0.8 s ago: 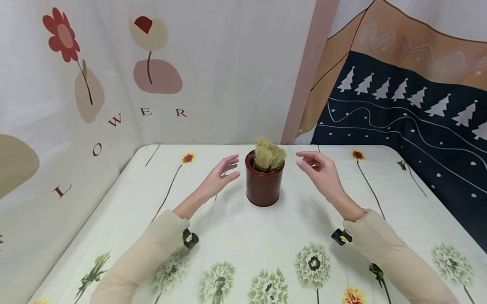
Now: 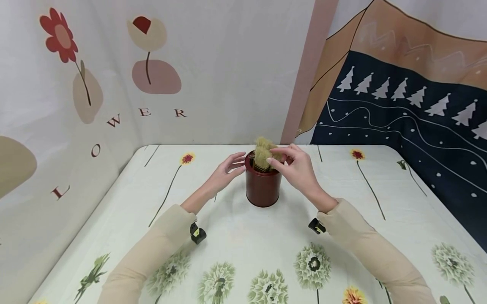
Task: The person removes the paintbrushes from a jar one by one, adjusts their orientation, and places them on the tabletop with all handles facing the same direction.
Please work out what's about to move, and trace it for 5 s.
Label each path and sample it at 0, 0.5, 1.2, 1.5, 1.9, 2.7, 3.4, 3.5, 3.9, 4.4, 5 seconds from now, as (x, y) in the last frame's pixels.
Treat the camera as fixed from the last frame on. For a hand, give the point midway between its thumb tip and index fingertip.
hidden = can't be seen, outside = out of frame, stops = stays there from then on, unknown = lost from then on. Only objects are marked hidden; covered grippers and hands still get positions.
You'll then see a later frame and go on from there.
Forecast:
yellow-handled paintbrush: hidden hidden (263, 159) (265, 161) (271, 153) (299, 135) (311, 168) (309, 173) (304, 184) (300, 189) (296, 193)
right hand: (264, 157) (263, 156) (266, 152) (271, 145) (282, 134) (320, 107) (313, 136) (310, 141) (303, 153) (297, 160) (293, 166)

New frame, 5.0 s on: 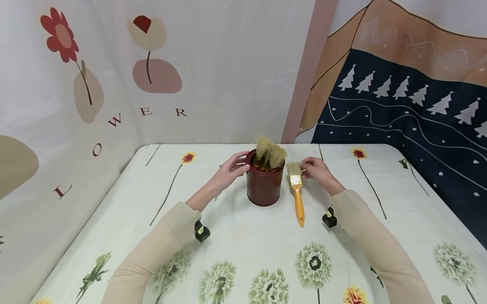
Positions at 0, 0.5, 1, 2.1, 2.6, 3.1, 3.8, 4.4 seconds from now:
right hand: (294, 165) (293, 169) (294, 171) (293, 165) (288, 162) (277, 157) (272, 155) (269, 158)

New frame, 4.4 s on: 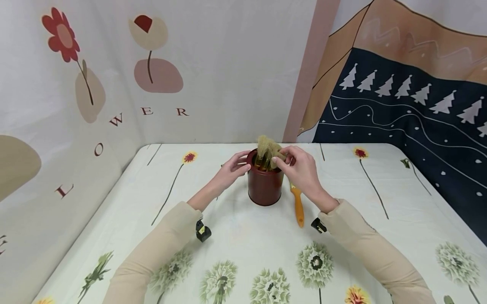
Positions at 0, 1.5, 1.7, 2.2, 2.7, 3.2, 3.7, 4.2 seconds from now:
yellow-handled paintbrush: (274, 158) (277, 157) (278, 156) (286, 147) (296, 138) (309, 133) (322, 128) (330, 130)
right hand: (270, 158) (282, 144) (285, 141) (298, 130) (314, 120) (331, 114) (351, 109) (354, 112)

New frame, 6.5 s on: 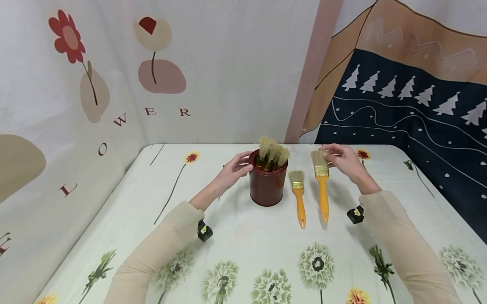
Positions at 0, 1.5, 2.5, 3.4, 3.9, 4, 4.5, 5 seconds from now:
yellow-handled paintbrush: (323, 183) (318, 196) (320, 200) stops
right hand: (317, 152) (310, 170) (314, 169) (297, 166) (288, 162) (286, 162) (282, 154) (277, 154)

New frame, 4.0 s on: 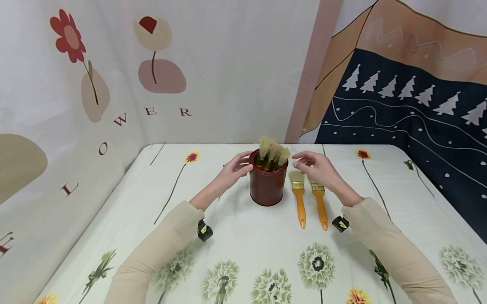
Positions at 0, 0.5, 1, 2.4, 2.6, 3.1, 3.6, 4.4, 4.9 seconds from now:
yellow-handled paintbrush: hidden hidden (281, 159) (281, 159) (281, 159) (281, 158) (284, 156) (296, 146) (305, 140)
right hand: (287, 161) (282, 154) (278, 154) (280, 150) (281, 149) (284, 145) (290, 138) (306, 126) (320, 119)

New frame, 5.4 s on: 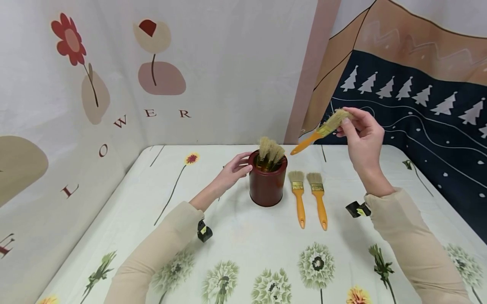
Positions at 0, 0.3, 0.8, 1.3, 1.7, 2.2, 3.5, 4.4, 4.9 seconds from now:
yellow-handled paintbrush: (320, 133) (324, 141) (331, 163) (336, 175) (338, 185) (338, 194) (338, 198) stops
right hand: (338, 113) (339, 117) (331, 132) (333, 145) (330, 155) (327, 167) (328, 173) (320, 165) (305, 162)

